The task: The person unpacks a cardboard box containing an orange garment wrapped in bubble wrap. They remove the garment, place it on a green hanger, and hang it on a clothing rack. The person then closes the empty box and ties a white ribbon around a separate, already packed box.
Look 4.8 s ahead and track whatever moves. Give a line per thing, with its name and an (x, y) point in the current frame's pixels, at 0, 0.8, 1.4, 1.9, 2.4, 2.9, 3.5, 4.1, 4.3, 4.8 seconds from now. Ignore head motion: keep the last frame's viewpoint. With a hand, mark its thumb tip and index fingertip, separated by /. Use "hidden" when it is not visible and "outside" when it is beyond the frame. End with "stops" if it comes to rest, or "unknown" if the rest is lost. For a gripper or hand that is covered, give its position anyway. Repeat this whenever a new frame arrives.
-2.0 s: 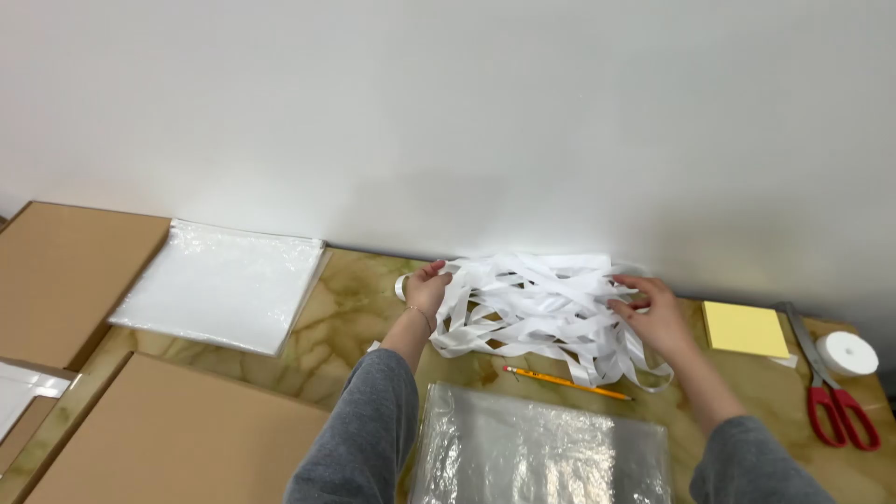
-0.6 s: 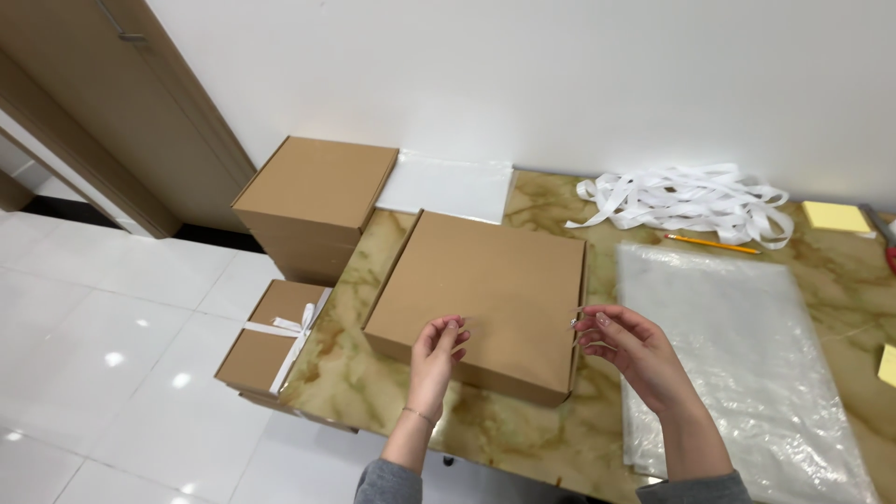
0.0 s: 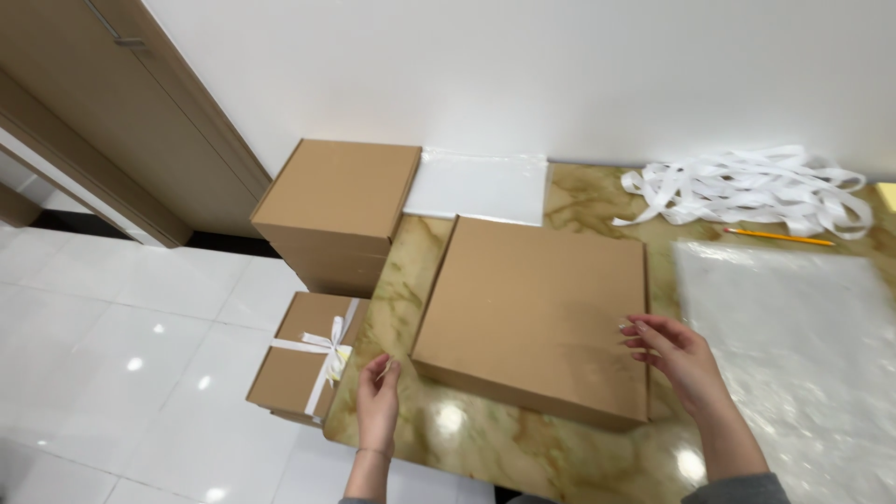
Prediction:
brown cardboard box with hinged lid: (535, 315) (540, 314) (529, 333) (534, 357) (538, 290) (548, 243) (538, 256) (539, 265) (527, 249) (527, 249)
clear plastic garment bag: hidden hidden hidden hidden (528, 302) (528, 302) (533, 295) (530, 305) (524, 280) (583, 369)
light orange printed T-shirt: hidden hidden hidden hidden (520, 299) (520, 299) (527, 292) (526, 304) (525, 280) (582, 361)
left hand: (394, 364)/(387, 356) (418, 347)/(422, 356) (405, 348)/(406, 378) (396, 385)/(392, 418) (425, 187)/(399, 164) (481, 154)/(443, 140) (487, 282)/(473, 249) (481, 288)/(482, 290) (505, 261)/(509, 254) (514, 411)/(555, 420)
right hand: (639, 326)/(629, 320) (635, 380)/(653, 389) (654, 392)/(657, 396) (669, 410)/(667, 403) (635, 342)/(648, 326) (643, 311)/(648, 303) (642, 304)/(647, 295) (638, 306)/(643, 299) (634, 315)/(644, 296) (642, 333)/(608, 322)

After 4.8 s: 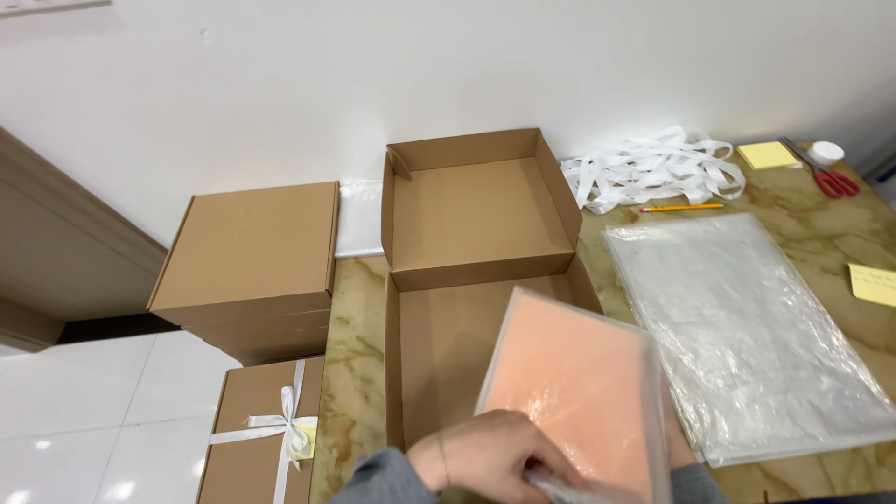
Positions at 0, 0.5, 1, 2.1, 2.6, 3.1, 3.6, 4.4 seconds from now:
clear plastic garment bag: (574, 399) (616, 411) (697, 373) (711, 257) (723, 253) (763, 257) (792, 327) (788, 337)
light orange printed T-shirt: (574, 395) (628, 401) (708, 366) (714, 261) (718, 257) stops
left hand: (539, 495)/(582, 490) (495, 393)/(500, 388) (587, 334)/(605, 337) (630, 269)/(629, 273) (650, 249)/(633, 239) (706, 309)/(704, 307) (703, 420)/(683, 397) (718, 465)/(708, 444)
right hand: (619, 347)/(583, 341) (758, 425)/(727, 372) (810, 395)/(780, 379) (785, 259)/(787, 249) (768, 251)/(779, 253) (848, 294)/(849, 279) outside (798, 465)/(778, 457)

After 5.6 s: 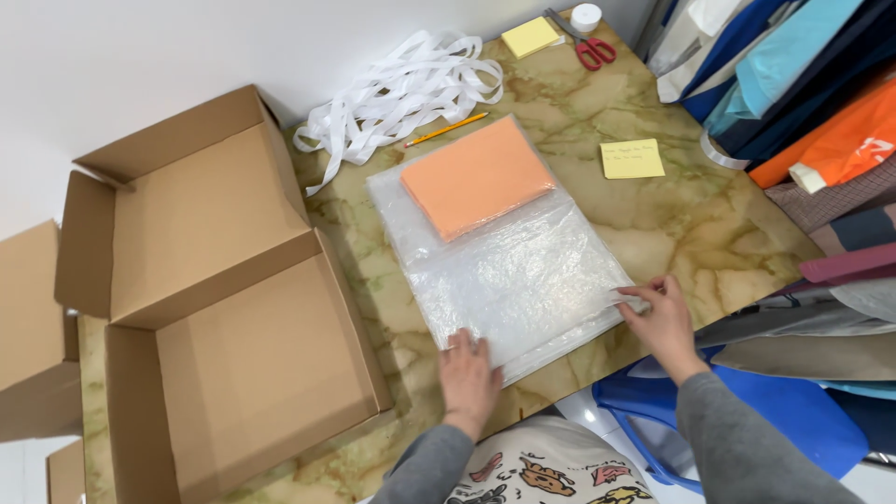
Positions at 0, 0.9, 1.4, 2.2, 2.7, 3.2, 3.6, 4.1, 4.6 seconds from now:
light orange printed T-shirt: (476, 176) (475, 184) (488, 201) (633, 453) (579, 320) (492, 287) (488, 279) stops
left hand: (504, 367)/(481, 339) (509, 292)/(497, 296) (447, 187)/(436, 172) (455, 226)/(466, 198) (517, 324)/(524, 308) (459, 303)/(446, 309) (447, 224)/(419, 204) (407, 190)/(384, 179) (431, 281)/(414, 258)
right hand: (619, 304)/(619, 289) (500, 208)/(501, 218) (506, 216)/(505, 220) (687, 487)/(685, 477) (639, 299)/(632, 278) (550, 265)/(545, 253) (475, 169)/(470, 144) (504, 146)/(501, 124) (564, 220)/(550, 195)

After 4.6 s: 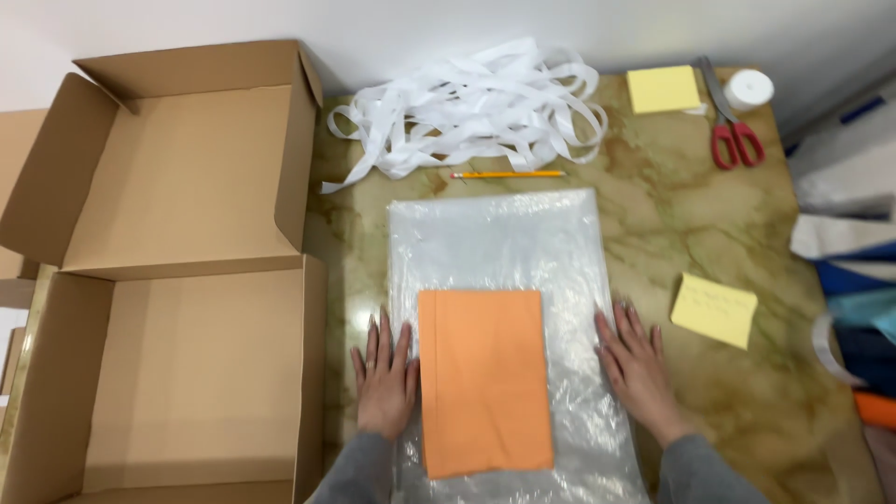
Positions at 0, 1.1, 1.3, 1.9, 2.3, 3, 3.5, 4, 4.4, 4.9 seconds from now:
light orange printed T-shirt: (484, 381) (484, 381) (484, 381) (504, 392) outside outside outside outside outside outside
left hand: (414, 359)/(407, 321) outside/(415, 490) outside/(408, 482) (461, 423)/(449, 385) outside outside outside outside outside outside
right hand: (600, 351)/(597, 313) outside/(626, 498) outside/(621, 478) (545, 414)/(568, 366) outside outside outside outside unknown

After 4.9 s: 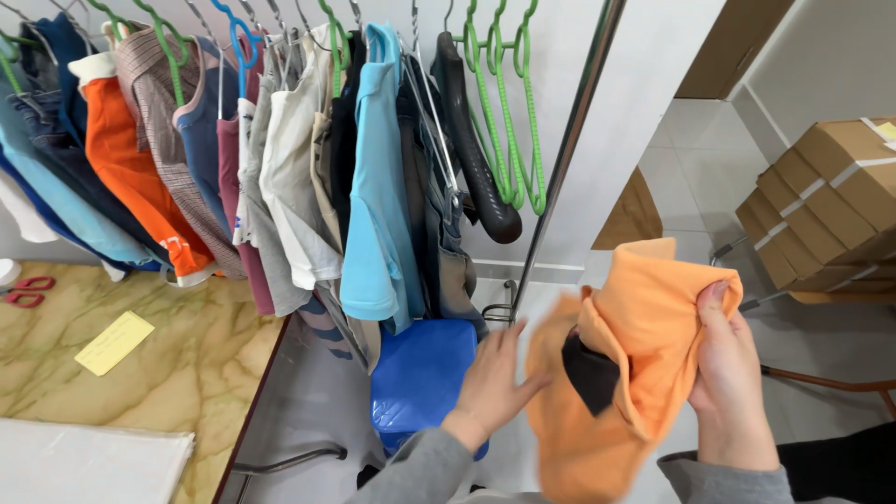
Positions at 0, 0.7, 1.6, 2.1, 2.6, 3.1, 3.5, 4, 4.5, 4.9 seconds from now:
light orange printed T-shirt: (623, 371) (508, 382) (496, 370) (438, 368) (396, 298) (419, 312) (439, 354) (441, 375) (427, 331) (458, 357)
green plastic hanger: (529, 112) (529, 112) (529, 112) (529, 112) (527, 86) (510, 120) (588, 284) (603, 368) (542, 325) (569, 317)
left hand: (553, 374)/(523, 320) (591, 279)/(570, 271) (399, 310)/(390, 319) (374, 262)/(378, 269) (377, 222)/(386, 216) (413, 228)/(420, 227) (430, 261)/(438, 250) (424, 286)/(430, 277) (481, 324)/(489, 295) (448, 278)/(433, 275)
right hand: (720, 282)/(691, 280) (599, 340)/(599, 264) (558, 365)/(544, 371) (520, 173)/(519, 154) (492, 123)/(502, 107) (508, 142)/(520, 142) (619, 334)/(618, 333) (661, 441)/(656, 439) (546, 372)/(537, 367) (602, 360)/(588, 334)

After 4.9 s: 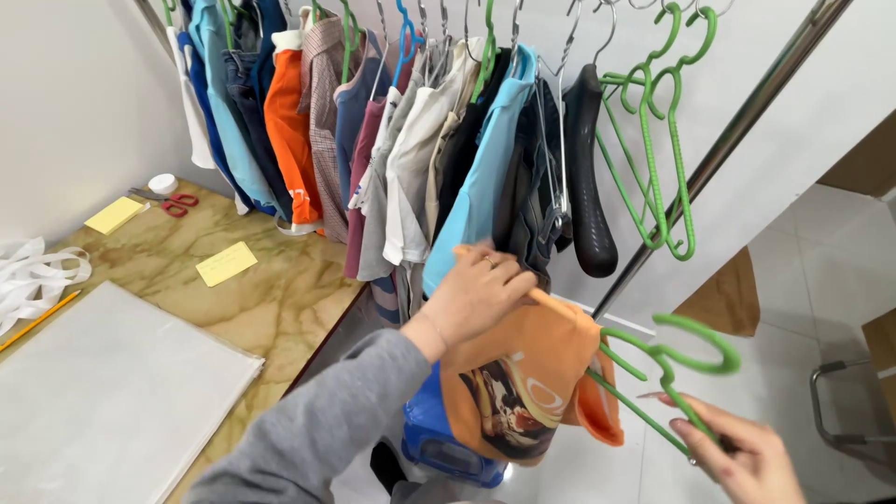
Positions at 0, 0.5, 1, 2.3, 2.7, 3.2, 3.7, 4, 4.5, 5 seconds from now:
light orange printed T-shirt: (525, 371) (545, 349) (512, 342) (545, 385) (523, 332) (506, 193) (507, 162) (511, 195) (519, 235) (519, 235)
green plastic hanger: (651, 371) (710, 267) (609, 257) (614, 338) (562, 203) (548, 78) (536, 81) stops
left hand: (537, 293)/(522, 286) (552, 258)/(507, 261) (466, 262)/(428, 266) (520, 253)/(500, 228) (508, 203)/(507, 207) (514, 117)/(541, 134) (504, 214)/(518, 219) (500, 287)/(500, 270) (488, 379)/(478, 358) (291, 456)/(282, 429)
right hand: (674, 428)/(663, 396) (633, 409)/(655, 375) (662, 372)/(669, 376) (640, 469)/(627, 443) (542, 287)/(546, 269) (525, 137)/(535, 118) (511, 150)/(535, 119) (499, 272)/(493, 276) (501, 390)/(500, 373) (421, 382)/(411, 376)

